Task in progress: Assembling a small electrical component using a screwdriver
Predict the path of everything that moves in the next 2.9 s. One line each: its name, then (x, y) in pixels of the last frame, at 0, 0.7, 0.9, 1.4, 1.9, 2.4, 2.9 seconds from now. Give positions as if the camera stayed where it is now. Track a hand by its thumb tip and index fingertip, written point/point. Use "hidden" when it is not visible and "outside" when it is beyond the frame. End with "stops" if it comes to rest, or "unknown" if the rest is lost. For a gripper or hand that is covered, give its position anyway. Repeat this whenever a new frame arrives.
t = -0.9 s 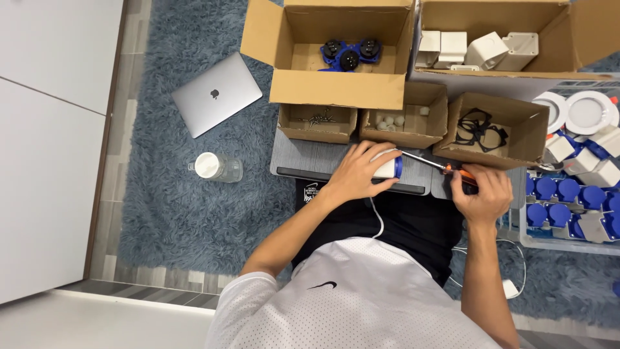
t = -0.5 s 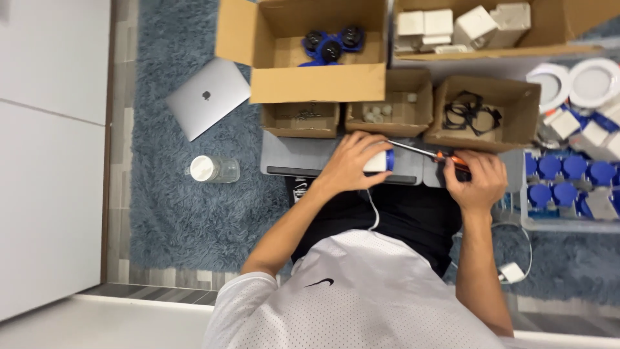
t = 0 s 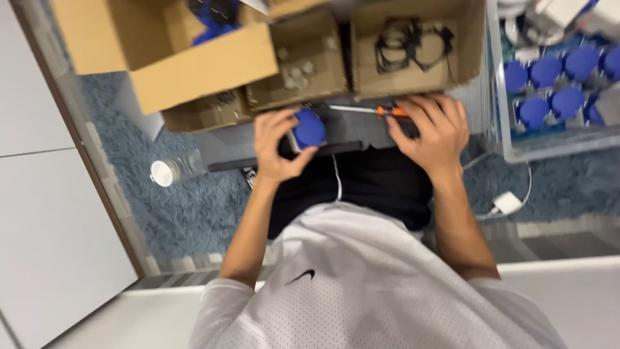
blue socket cover: (309, 129) (292, 126) (287, 128) (274, 133) (279, 137) (267, 137) (248, 145)
white socket housing: (294, 138) (309, 132) stops
left hand: (319, 149)/(299, 122) (300, 146)/(285, 118) (295, 149)/(279, 122) (277, 153)/(263, 129) (281, 158)/(282, 131) (268, 156)/(263, 137) (245, 166)/(246, 144)
right hand: (390, 114)/(398, 104) (385, 111)/(393, 101) (385, 113)/(391, 101) (387, 110)/(396, 105) (394, 112)/(406, 114) (389, 129)/(398, 118) (388, 122)/(407, 116)

